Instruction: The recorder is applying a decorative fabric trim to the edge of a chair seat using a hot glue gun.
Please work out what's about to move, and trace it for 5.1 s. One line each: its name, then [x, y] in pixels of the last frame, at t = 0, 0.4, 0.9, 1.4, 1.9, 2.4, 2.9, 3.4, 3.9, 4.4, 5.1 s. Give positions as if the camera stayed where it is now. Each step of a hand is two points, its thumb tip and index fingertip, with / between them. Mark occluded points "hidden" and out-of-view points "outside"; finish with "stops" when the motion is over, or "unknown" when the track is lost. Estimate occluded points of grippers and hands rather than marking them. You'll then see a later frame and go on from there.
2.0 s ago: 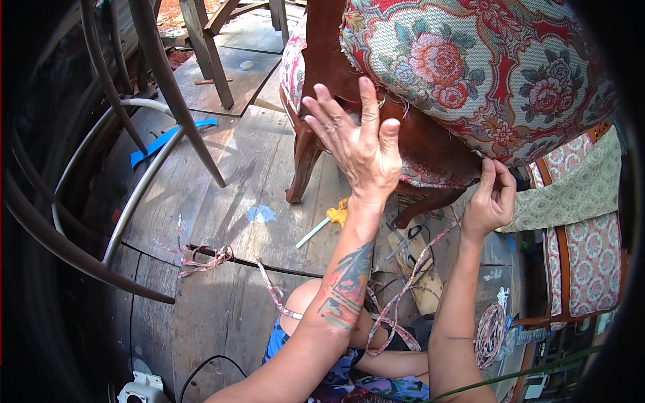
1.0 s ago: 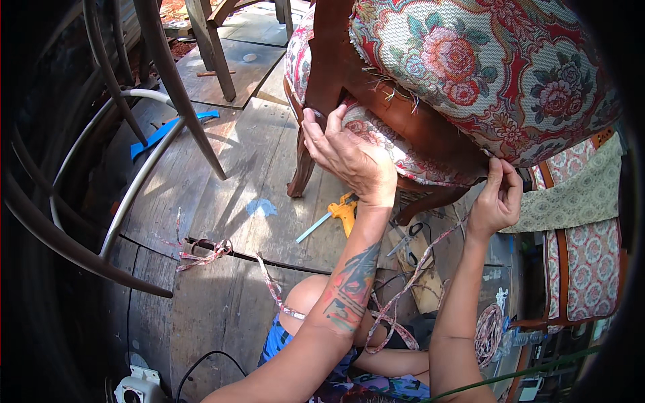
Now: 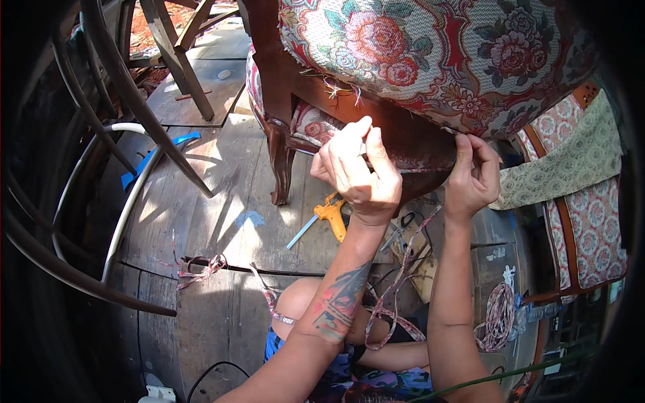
pink floral fabric trim cord: [405, 262] [418, 255] [430, 253] [429, 253] [430, 253] [430, 253] [431, 254] [430, 253] [429, 252] [425, 251] [422, 254]
left hand: [374, 130]/[369, 122] [423, 136]/[414, 131] [431, 131]/[417, 132] [430, 128]/[415, 130] [427, 126]/[411, 128] [429, 125]/[411, 128] [434, 128]/[414, 128] [429, 126]/[412, 128] [425, 123]/[409, 128] [433, 133]/[421, 132] [438, 125]/[418, 123]
right hand: [462, 137]/[468, 139] [456, 136]/[466, 138] [455, 135]/[462, 137] [450, 134]/[461, 136] [452, 133]/[460, 136] [451, 132]/[461, 136] [451, 133]/[461, 138] [457, 137]/[464, 138] [458, 136]/[465, 137] [451, 143]/[460, 142] [431, 255]/[429, 255]

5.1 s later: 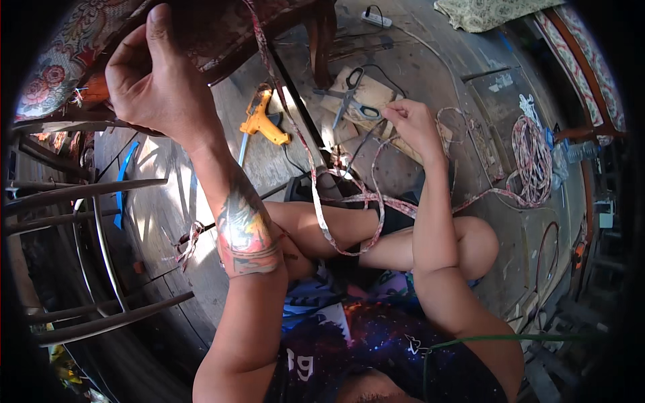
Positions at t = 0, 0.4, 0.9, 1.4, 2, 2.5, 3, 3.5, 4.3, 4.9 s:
yellow hot glue gun: [259, 118] [259, 118] [284, 117] [315, 117] [368, 115] [418, 72] [432, 69] [352, 41] [304, 41] [314, 35]
pink floral fabric trim cord: [300, 136] [296, 131] [286, 126] [288, 109] [321, 97] [298, 119] [258, 146] [266, 140] [259, 145] [250, 143]
left hand: [158, 13]/[152, 30] [137, 22]/[141, 33] [247, 19]/[225, 38] [204, 13]/[203, 24] [275, 20]/[272, 32] [213, 20]/[242, 24] [226, 8]/[241, 15] [226, 16]/[229, 23] [219, 18]/[222, 14] [234, 13]/[262, 21]
right hand: [387, 113]/[389, 113] [313, 136]/[316, 127] [268, 136]/[270, 107] [329, 150]/[335, 115] [382, 164]/[382, 127] [399, 100]/[417, 83] [396, 101]/[410, 65] [312, 94]/[306, 70] [275, 88]/[275, 76] [284, 77]/[275, 64]

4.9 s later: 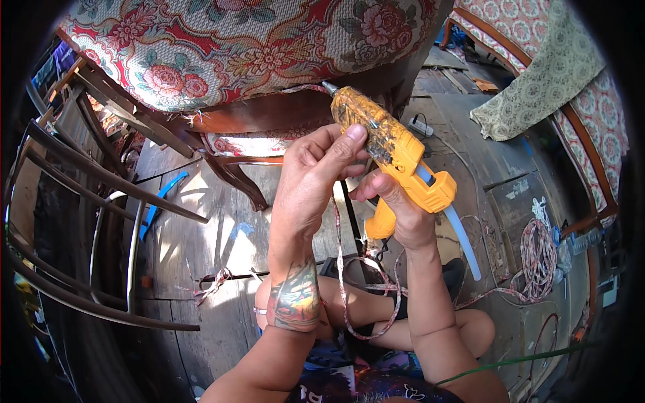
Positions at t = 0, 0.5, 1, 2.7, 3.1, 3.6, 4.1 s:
right hand: [374, 183]/[365, 169] [372, 176]/[366, 162] [374, 170]/[367, 171] stops

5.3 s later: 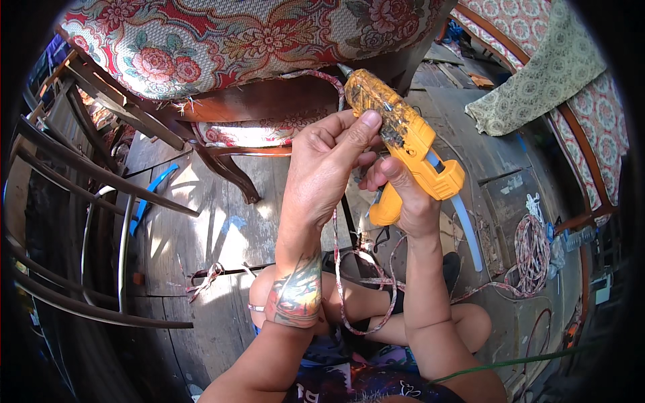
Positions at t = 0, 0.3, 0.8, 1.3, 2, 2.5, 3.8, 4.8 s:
yellow hot glue gun: [402, 133] [404, 132] [407, 131] [408, 131] [404, 146] [467, 192] hidden hidden
pink floral fabric trim cord: [336, 222] [336, 222] [336, 226] [336, 226] [332, 226] [347, 212] [370, 202] [405, 216]
left hand: [370, 112]/[378, 119] [372, 112]/[380, 120] [376, 113]/[383, 117] [378, 116]/[386, 117] [362, 126]/[366, 127] [255, 99]/[265, 104] [290, 72]/[296, 86] [297, 76]/[300, 80]

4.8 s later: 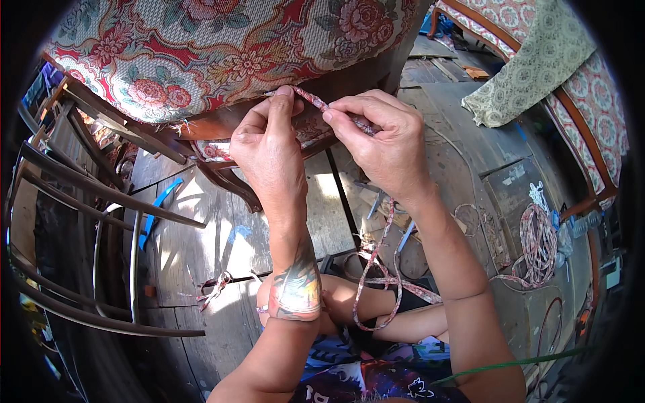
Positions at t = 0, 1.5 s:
pink floral fabric trim cord: [389, 217] [401, 190]
left hand: [283, 91]/[287, 94] [263, 98]/[269, 89]

